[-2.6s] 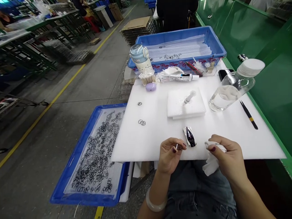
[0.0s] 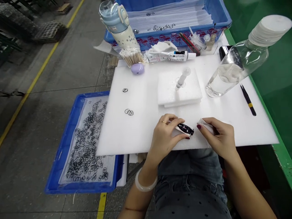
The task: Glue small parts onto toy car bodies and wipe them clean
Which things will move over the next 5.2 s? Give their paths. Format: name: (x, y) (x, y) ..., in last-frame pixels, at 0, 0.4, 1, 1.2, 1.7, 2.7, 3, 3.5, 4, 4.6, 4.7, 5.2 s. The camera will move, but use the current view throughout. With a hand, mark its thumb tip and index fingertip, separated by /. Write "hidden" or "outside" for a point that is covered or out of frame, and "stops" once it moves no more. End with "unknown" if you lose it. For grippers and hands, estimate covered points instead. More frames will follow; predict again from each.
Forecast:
black and white toy car: (185, 129) (182, 128) (184, 128) (184, 127) (182, 127) outside hidden hidden hidden hidden hidden hidden
black and white toy car: (265, 11) (265, 11) (265, 11) (265, 11) (265, 11) (265, 11) (265, 11) outside (187, 136) (177, 141) (178, 142) (185, 141)
white wiping cloth: (206, 126) (220, 128) (217, 112) (229, 113) stops
clear glue syringe: (182, 79) (182, 79) (182, 79) (182, 79) (182, 79) (182, 79) (182, 79) (182, 79) (182, 79) (183, 90) (186, 88) (222, 101)
left hand: (188, 133)/(184, 121) (183, 131)/(182, 123) (182, 129)/(182, 122) (181, 128)/(183, 121) (180, 128)/(182, 121) (178, 131)/(181, 127) (180, 130)/(181, 126) (180, 127)/(182, 125) (179, 139)/(179, 116) (176, 144)/(177, 120) (177, 144)/(180, 118) (183, 142)/(185, 129)
right hand: (199, 125)/(198, 124) (196, 133)/(190, 130) (210, 119)/(208, 112) (193, 129)/(197, 122) (190, 129)/(187, 128) outside (284, 82)/(286, 79) (276, 67)/(291, 58) (197, 131)/(186, 126) (176, 93)/(175, 91) (175, 92)/(174, 95) (202, 101)/(199, 102)

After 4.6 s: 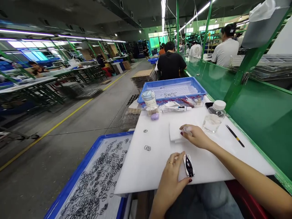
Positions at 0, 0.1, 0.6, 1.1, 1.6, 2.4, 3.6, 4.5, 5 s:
white wiping cloth: (219, 142) (219, 142) (219, 142) (219, 142) (219, 142) (219, 142) hidden (223, 149) (226, 135)
clear glue syringe: (187, 130) (188, 129) (207, 134) (212, 142) (211, 149) (212, 151) (218, 122) (187, 122) (187, 122)
left hand: (187, 177)/(186, 153) (189, 177)/(187, 151) (193, 173)/(193, 160) (193, 171)/(192, 158) (194, 170)/(191, 158) (194, 171)/(192, 158) (193, 173)/(192, 159) (172, 161)/(173, 153) (147, 147)/(149, 146)
right hand: (183, 132)/(182, 131) (182, 131)/(181, 133) (198, 135)/(198, 136) (199, 140)/(202, 153) (222, 138)/(213, 159) (217, 140)/(212, 161) (212, 119)/(202, 136) (218, 134)/(219, 137) unknown

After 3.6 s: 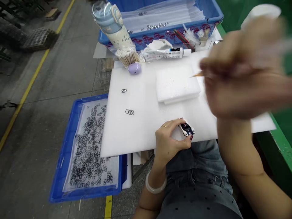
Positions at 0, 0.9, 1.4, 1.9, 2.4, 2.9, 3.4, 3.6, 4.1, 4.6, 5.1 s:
white wiping cloth: hidden (227, 110) (242, 90) (267, 55) (282, 34) (268, 74) (281, 73) outside (262, 39) (229, 118) (177, 124)
clear glue syringe: (255, 58) (183, 70) stops
clear bottle with white cap: (255, 21) (255, 21) (255, 21) (255, 21) (261, 49) outside outside (271, 35) (231, 46) stops
tiny black ring-shaped part: hidden (125, 113) (127, 114) hidden hidden hidden hidden hidden (157, 128) (172, 128) (174, 128)
left hand: (185, 136)/(185, 123) (159, 127)/(161, 118) (127, 112)/(130, 110) (139, 124)/(147, 122) (147, 127)/(151, 125) (145, 126)/(151, 126) (145, 125)/(151, 128) (145, 126)/(151, 128) (159, 129)/(162, 126) (171, 125)/(176, 124) (175, 128)/(175, 127)
right hand: (258, 40)/(208, 94) (227, 90)/(225, 95) unknown

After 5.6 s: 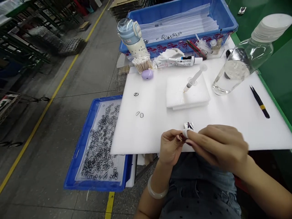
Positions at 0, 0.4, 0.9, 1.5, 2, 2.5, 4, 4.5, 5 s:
white wiping cloth: (186, 133) (215, 131) (203, 153) (207, 141) (215, 140) (197, 144) (243, 125) (248, 140) (206, 133)
tiny black ring-shaped part: (181, 137) (184, 137) (183, 138) (182, 140) (181, 141) (184, 143) (188, 142) (192, 139) (192, 136)
left hand: (184, 139)/(181, 134) (183, 136)/(185, 133) (193, 144)/(189, 132) (183, 141)/(183, 135) (181, 144)/(181, 138) (183, 144)/(182, 138) (190, 145)/(186, 139) (192, 138)/(194, 135) (190, 137)/(191, 131)
right hand: (190, 137)/(187, 133) (206, 132)/(200, 130) (187, 143)/(193, 146) (199, 139)/(190, 136) (209, 136)/(204, 134) (199, 147)/(194, 144) (267, 110)/(265, 116) (240, 125)/(240, 124) (198, 133)/(200, 134)

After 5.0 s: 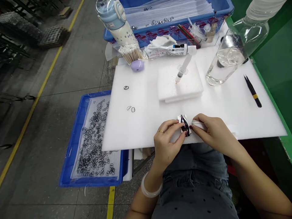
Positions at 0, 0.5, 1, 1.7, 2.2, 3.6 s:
white wiping cloth: (199, 125) (199, 124) (200, 123) (203, 126) (203, 125) (227, 126)
left hand: (183, 130)/(185, 124) (182, 129)/(184, 124) (187, 135)/(191, 117) (183, 128)/(183, 121) (183, 128)/(183, 122) (182, 125)/(184, 120)

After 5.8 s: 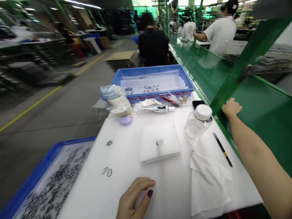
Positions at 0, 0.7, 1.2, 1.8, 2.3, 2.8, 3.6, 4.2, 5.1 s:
black and white toy car: hidden (166, 197) (164, 193) (170, 204) (169, 202) (167, 201) (168, 201) (168, 203) (163, 198)
clear glue syringe: (160, 143) (160, 143) (160, 143) (169, 166) (199, 213) (192, 217) outside outside (174, 130)
right hand: (220, 102)/(227, 102) (182, 189)/(168, 187) (164, 151)/(166, 136) (159, 179)/(153, 168) (238, 215)/outside outside outside (174, 216)/outside (198, 154)/(200, 153)

